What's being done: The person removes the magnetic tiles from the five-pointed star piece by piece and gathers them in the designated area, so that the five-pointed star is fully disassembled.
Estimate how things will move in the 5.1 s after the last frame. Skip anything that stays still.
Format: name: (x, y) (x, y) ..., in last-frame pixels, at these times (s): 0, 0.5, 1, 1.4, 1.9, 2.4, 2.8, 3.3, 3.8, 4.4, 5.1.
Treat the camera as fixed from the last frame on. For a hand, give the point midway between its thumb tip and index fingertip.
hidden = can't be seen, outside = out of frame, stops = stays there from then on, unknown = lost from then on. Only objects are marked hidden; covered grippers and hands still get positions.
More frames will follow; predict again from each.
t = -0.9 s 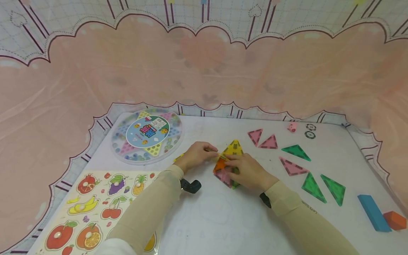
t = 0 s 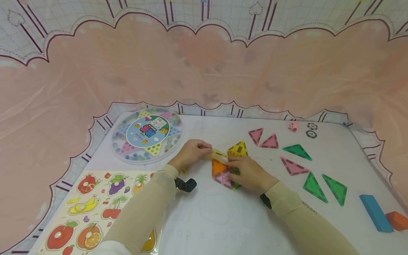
yellow triangular magnetic tile: (219, 155) (215, 154) (204, 159) (200, 160) (203, 160) (206, 162) stops
yellow triangular magnetic tile: (242, 149) (242, 149) (242, 149) (242, 149) (242, 149) (242, 149) (242, 149) (242, 149) (248, 154) (248, 159) (250, 169)
yellow triangular magnetic tile: (234, 151) (234, 151) (234, 151) (234, 151) (234, 151) (234, 151) (234, 151) (234, 151) (240, 157) (242, 161) (242, 170)
light green triangular magnetic tile: hidden hidden hidden hidden hidden hidden hidden (248, 173) (249, 172) (252, 176) (249, 187)
light green triangular magnetic tile: (235, 186) (235, 186) (235, 186) (235, 186) (235, 186) (235, 186) (235, 186) (235, 186) (243, 182) (245, 187) (241, 198)
light pink triangular magnetic tile: (224, 179) (224, 179) (224, 179) (224, 179) (224, 179) (224, 179) (224, 179) (224, 179) (231, 179) (234, 186) (229, 195)
orange triangular magnetic tile: (218, 168) (218, 168) (218, 168) (218, 168) (218, 168) (218, 168) (218, 168) (224, 166) (223, 162) (226, 169) (227, 184)
left hand: (208, 150) (205, 151) (197, 151) (195, 150) (198, 149) (201, 152) (203, 154) (216, 165) (228, 176) (229, 190) (227, 186)
right hand: (221, 170) (221, 170) (221, 171) (222, 171) (222, 171) (226, 171) (228, 171) (238, 160) (242, 148) (241, 152) (240, 161)

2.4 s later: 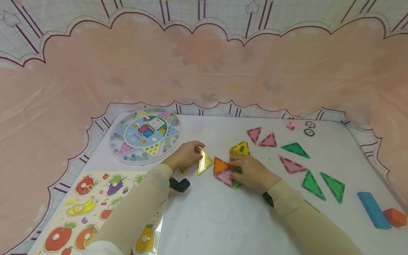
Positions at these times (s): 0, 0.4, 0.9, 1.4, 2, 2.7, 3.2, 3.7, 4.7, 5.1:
yellow triangular magnetic tile: (244, 149) (244, 149) (244, 149) (244, 152) (244, 158) (245, 167) (245, 167) (245, 166) (247, 166) (254, 160)
yellow triangular magnetic tile: (235, 150) (235, 150) (235, 150) (236, 155) (237, 160) (236, 169) (236, 168) (236, 167) (235, 165) (235, 163)
light green triangular magnetic tile: hidden hidden (246, 172) (248, 171) (250, 175) (247, 186) stops
light green triangular magnetic tile: (236, 184) (236, 184) (236, 184) (240, 181) (243, 186) (239, 197) stops
light pink triangular magnetic tile: (225, 178) (225, 178) (225, 178) (229, 178) (232, 185) (227, 195) (224, 194) stops
orange triangular magnetic tile: (219, 166) (219, 166) (221, 165) (221, 161) (223, 168) (223, 183) (215, 186) stops
left hand: (200, 151) (201, 154) (215, 164) (226, 175) (227, 189) (226, 185) (230, 178) (233, 167) stops
right hand: (224, 170) (226, 170) (236, 159) (240, 147) (239, 151) (238, 160) (238, 159) (239, 159) (247, 161) (255, 151)

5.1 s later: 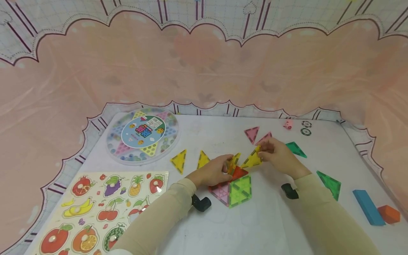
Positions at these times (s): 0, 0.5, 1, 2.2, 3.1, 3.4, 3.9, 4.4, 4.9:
yellow triangular magnetic tile: (252, 159) (251, 145) (247, 146) (244, 149) stops
yellow triangular magnetic tile: (234, 164) (233, 163) (233, 163) (233, 164) (233, 164) (231, 163) (228, 162) (226, 161) (223, 148)
left hand: (229, 166) (228, 166) (228, 166) (229, 166) (229, 166) (228, 164) (227, 163) (222, 152) (221, 144)
right hand: (253, 150) (247, 135) (242, 136) (241, 156) (240, 183) stops

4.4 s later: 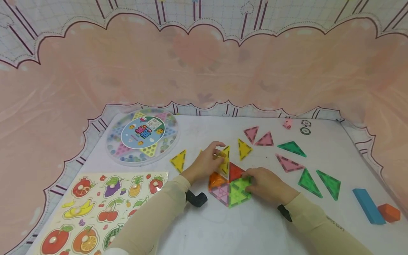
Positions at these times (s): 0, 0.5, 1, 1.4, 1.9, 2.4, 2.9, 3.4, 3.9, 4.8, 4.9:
yellow triangular magnetic tile: (225, 161) (222, 148) stops
red triangular magnetic tile: (235, 171) (235, 171) (235, 171) (235, 171) (235, 171) (235, 171) (235, 171) (235, 171) (235, 175) (236, 179) (238, 180)
light green triangular magnetic tile: (242, 184) (242, 184) (242, 184) (242, 184) (242, 184) (242, 184) (242, 184) (242, 184) (241, 189) (243, 194) (244, 195)
light green triangular magnetic tile: (236, 197) (236, 197) (236, 197) (236, 197) (236, 197) (236, 197) (236, 197) (236, 197) (233, 200) (233, 203) (233, 205)
left hand: (221, 152) (220, 144) (219, 146) (219, 146) (218, 145) (217, 144) (220, 158) (217, 178) (218, 180) (219, 182) (220, 183)

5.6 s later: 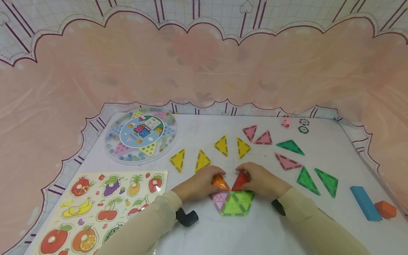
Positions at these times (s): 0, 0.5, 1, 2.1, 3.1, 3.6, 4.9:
red triangular magnetic tile: (240, 181) (240, 182) (243, 176) (259, 160) stops
light green triangular magnetic tile: (245, 198) (245, 199) (245, 199) (245, 199) (245, 199) (244, 196) (257, 195)
left hand: (221, 182) (221, 187) (220, 192) stops
right hand: (233, 179) (233, 180) (237, 172) (257, 158) (245, 187) (239, 197) (255, 194)

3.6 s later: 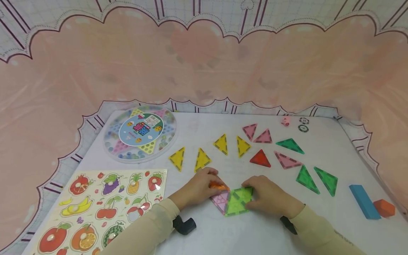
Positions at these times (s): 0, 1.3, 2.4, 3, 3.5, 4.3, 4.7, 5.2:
light green triangular magnetic tile: (244, 195) (257, 194) (277, 178) (277, 178) stops
light green triangular magnetic tile: (235, 207) (235, 207) (235, 207) (235, 207) (237, 204) (240, 197) stops
right hand: (239, 196) (255, 193) (273, 177) (274, 177) (266, 181) (240, 196) (237, 196) (237, 197)

